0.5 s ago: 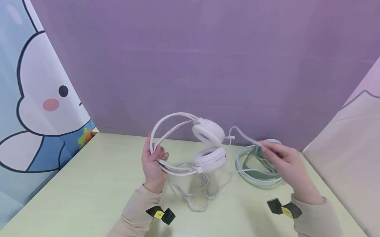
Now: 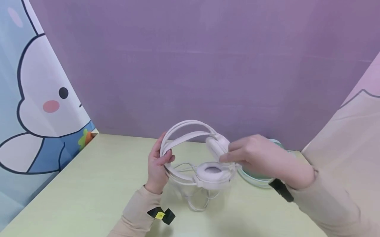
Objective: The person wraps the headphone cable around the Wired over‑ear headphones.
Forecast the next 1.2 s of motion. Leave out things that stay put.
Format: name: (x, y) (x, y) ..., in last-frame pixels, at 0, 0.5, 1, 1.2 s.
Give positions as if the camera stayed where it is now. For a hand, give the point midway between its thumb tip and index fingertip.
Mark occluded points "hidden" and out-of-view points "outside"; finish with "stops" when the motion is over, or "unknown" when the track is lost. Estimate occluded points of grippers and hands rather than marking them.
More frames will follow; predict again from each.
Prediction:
white wired over-ear headphones: (199, 156) (211, 172) (209, 169) (208, 168)
right hand: (229, 158) (233, 147) (243, 149) (245, 149)

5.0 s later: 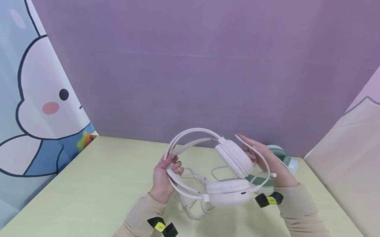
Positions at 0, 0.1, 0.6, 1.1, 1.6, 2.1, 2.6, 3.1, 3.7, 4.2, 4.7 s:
white wired over-ear headphones: (214, 169) (215, 169) (214, 171) (216, 173) (219, 175) (216, 170) (206, 157) (193, 145) (194, 149) (202, 158) (207, 165)
left hand: (171, 152) (172, 152) (174, 154) (173, 154) (172, 149) (169, 149) (164, 151) (153, 149) (155, 147) (167, 150) (175, 152)

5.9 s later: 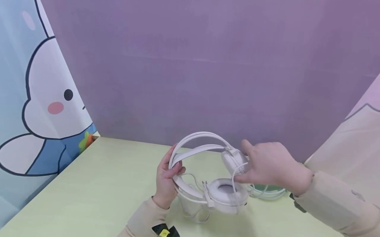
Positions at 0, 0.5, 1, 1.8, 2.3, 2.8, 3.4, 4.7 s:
white wired over-ear headphones: (214, 174) (211, 171) (221, 187) (220, 189) (210, 172) (207, 166) (201, 159) (221, 190)
left hand: (179, 153) (175, 151) (181, 156) (174, 154) (166, 148) (165, 147) (160, 148) (180, 155)
right hand: (241, 168) (244, 163) (236, 163) (239, 162) (246, 158) (254, 146) (251, 158) (230, 147)

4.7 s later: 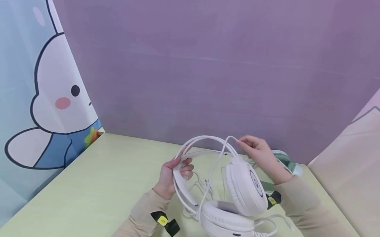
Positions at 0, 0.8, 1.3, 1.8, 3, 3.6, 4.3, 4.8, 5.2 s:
white wired over-ear headphones: (224, 189) (209, 158) (199, 144) (200, 148) (203, 154) (208, 159) (208, 159) (210, 160) (211, 160)
left hand: (184, 153) (169, 153) (164, 153) (166, 155) (168, 151) (174, 153) stops

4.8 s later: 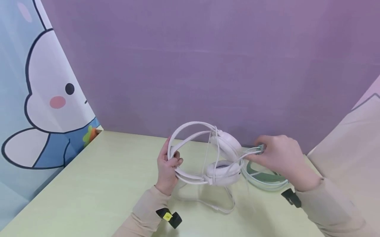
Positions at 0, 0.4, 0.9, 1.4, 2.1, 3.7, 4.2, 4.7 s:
white wired over-ear headphones: (208, 155) (209, 155) (211, 159) (219, 173) (224, 189) (214, 160) (207, 152) (205, 152)
left hand: (174, 149) (174, 149) (178, 149) (184, 153) (185, 159) (175, 154) (169, 152) (169, 152)
right hand: (249, 153) (249, 150) (258, 150) (258, 149) (254, 150) (231, 157) unknown

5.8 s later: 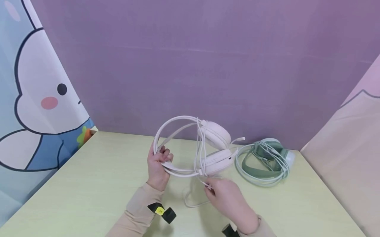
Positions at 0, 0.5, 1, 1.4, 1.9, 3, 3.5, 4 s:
white wired over-ear headphones: (197, 147) (194, 145) (192, 145) (192, 145) (193, 144) (205, 162) (212, 173) hidden
left hand: (161, 148) (159, 147) (157, 146) (157, 146) (157, 146) (170, 149) (175, 152) unknown
right hand: (204, 188) (222, 179) (236, 170) (248, 165) (253, 161) (257, 142) (254, 138) unknown

